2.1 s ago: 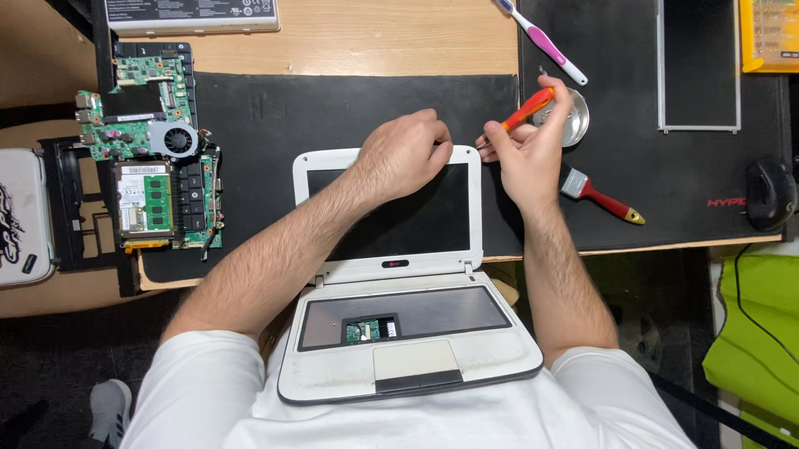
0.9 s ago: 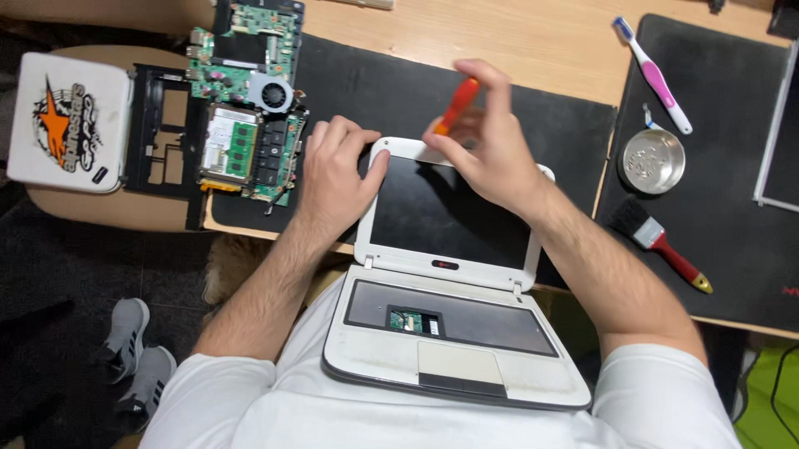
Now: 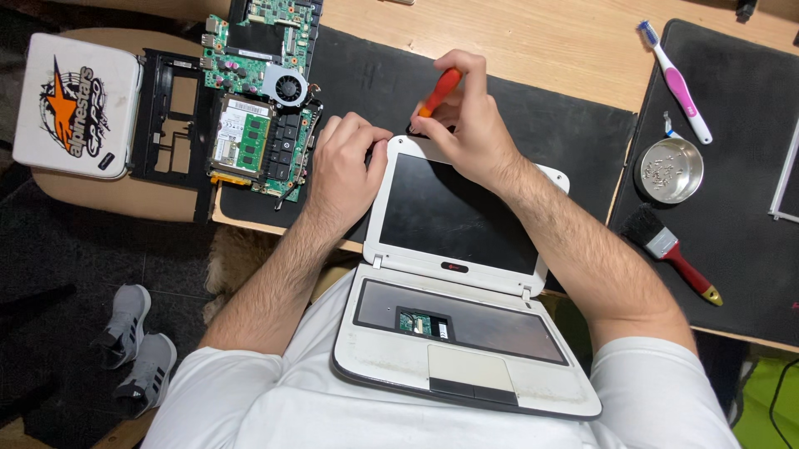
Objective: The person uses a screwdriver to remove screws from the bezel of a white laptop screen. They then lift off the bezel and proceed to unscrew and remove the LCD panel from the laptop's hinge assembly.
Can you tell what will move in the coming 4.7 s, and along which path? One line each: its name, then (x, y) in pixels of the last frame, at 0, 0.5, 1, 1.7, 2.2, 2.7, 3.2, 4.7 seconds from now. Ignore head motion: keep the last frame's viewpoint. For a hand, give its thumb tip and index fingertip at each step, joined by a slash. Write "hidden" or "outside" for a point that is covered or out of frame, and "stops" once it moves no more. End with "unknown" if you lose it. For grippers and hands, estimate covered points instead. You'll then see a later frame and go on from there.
red and orange screwdriver: (438, 94) (442, 90) (417, 118) (441, 80) (412, 123) (435, 83) stops
left hand: (380, 139)/(387, 138) (380, 140)/(387, 139) (382, 140)/(388, 140) (382, 140)/(388, 140) (382, 140)/(389, 141) (382, 140)/(389, 141) (393, 148)/(400, 135) (406, 156)/(403, 139)
right hand: (417, 121)/(438, 75) (420, 121)/(441, 73) (414, 132)/(421, 101) (413, 119)/(439, 66) (413, 133)/(414, 105) (411, 122)/(431, 67) (411, 117)/(427, 66) (418, 113)/(425, 62)

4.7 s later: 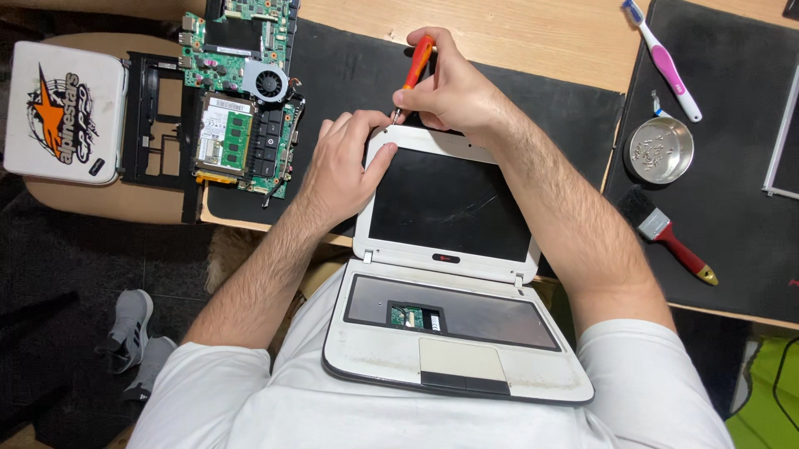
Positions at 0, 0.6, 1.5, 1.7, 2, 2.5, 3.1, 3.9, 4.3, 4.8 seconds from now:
red and orange screwdriver: (417, 65) (411, 52) (390, 69) (384, 77) (378, 97) (371, 65) (424, 42) (458, 79) (449, 88) (455, 68)
left hand: (391, 145)/(386, 128) (370, 138)/(371, 117) (369, 139)/(373, 146) (365, 140)/(370, 146) (361, 142)/(366, 150) (366, 140)/(370, 146) (390, 156)/(385, 126) (414, 148)/(390, 127) (417, 147)/(392, 127) (418, 149)/(400, 131)
right hand: (400, 100)/(405, 48) (392, 93)/(398, 20) (377, 109)/(378, 36) (375, 115)/(371, 53) (380, 123)/(370, 80) (376, 110)/(357, 51) (406, 89)/(412, 7) (429, 113)/(457, 58) (426, 117)/(450, 67) (433, 109)/(453, 58)

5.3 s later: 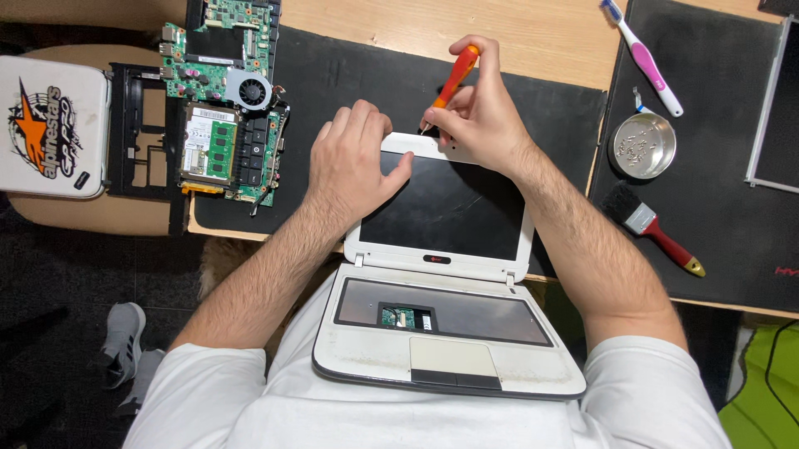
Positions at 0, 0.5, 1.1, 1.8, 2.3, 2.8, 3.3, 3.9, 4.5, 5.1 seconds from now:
red and orange screwdriver: (454, 79) (458, 83) (453, 97) (529, 94) (530, 99) (531, 103) (535, 103) (516, 129) (536, 110) (542, 105)
left hand: (407, 154)/(382, 135) (406, 154)/(384, 134) (406, 152)/(383, 134) (435, 165)/(424, 142) (443, 157)/(422, 143) stops
right hand: (430, 115)/(451, 62) (433, 121)/(456, 68) (426, 125)/(453, 84) (496, 124)/(527, 79) (497, 128)/(529, 87) (499, 128)/(533, 87) (500, 129)/(534, 94) (490, 141)/(523, 117) (503, 132)/(536, 103) (506, 130)/(540, 99)

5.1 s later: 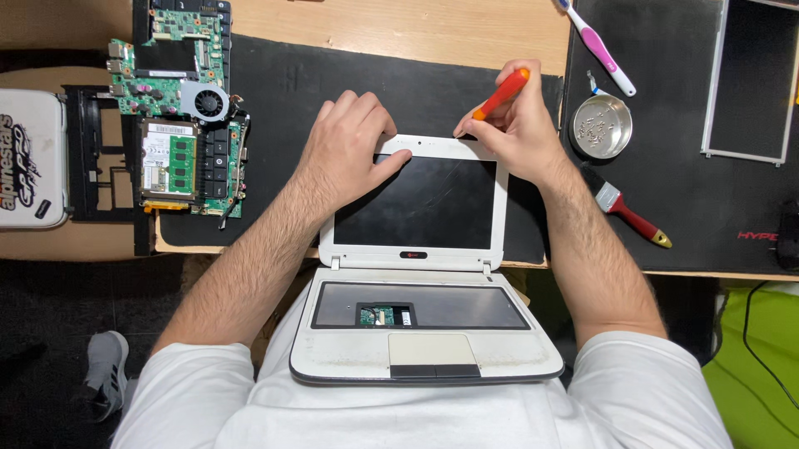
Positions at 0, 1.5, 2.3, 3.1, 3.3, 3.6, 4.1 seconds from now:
red and orange screwdriver: (499, 95) (512, 97) (497, 118) (497, 111) (496, 116) (503, 95) (521, 86)
right hand: (468, 122)/(497, 89) (478, 123)/(510, 92) (478, 131)/(503, 108) (467, 135)/(499, 103) (470, 133)/(497, 108) (464, 130)/(502, 91) (485, 113)/(518, 81)

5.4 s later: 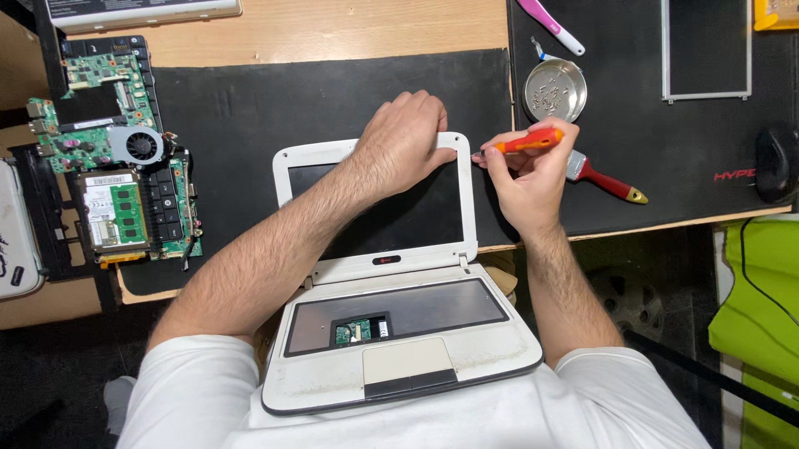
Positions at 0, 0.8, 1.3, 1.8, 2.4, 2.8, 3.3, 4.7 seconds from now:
red and orange screwdriver: (524, 142) (519, 157) (522, 159) (528, 189) (504, 193) (509, 189) (528, 191) (524, 217)
right hand: (490, 147)/(532, 129) (486, 157)/(539, 121) (486, 163)/(530, 143) (489, 190)/(535, 180) (478, 200)/(511, 182) (480, 197)/(517, 181) (492, 196)/(535, 190) (487, 223)/(531, 214)

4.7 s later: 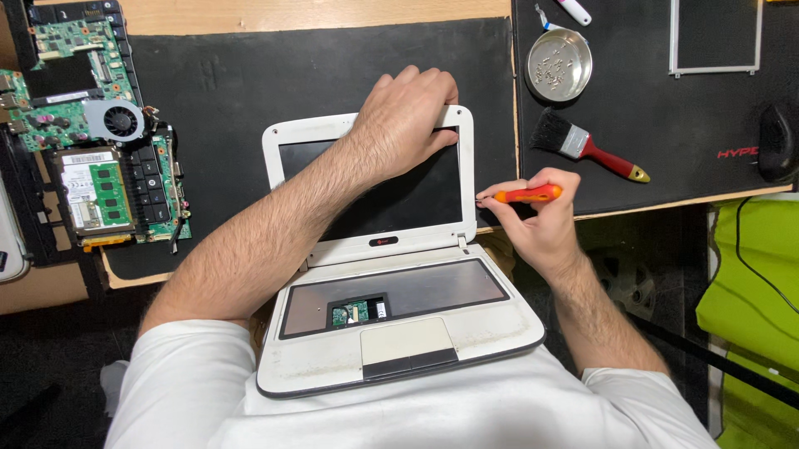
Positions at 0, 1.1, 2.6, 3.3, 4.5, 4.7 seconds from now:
red and orange screwdriver: (526, 195) (526, 176) (227, 116) (228, 123) (226, 157) (225, 154)
left hand: (454, 137)/(447, 106) (343, 120)/(316, 123) (125, 37)/(256, 97) (130, 33)/(256, 99) (166, 41)/(261, 99) (165, 43)/(260, 98)
right hand: (487, 202)/(533, 191) (485, 185)/(539, 173) (242, 143)/(217, 105) (244, 150)/(232, 122) (245, 178)/(229, 152) (245, 177)/(232, 155)

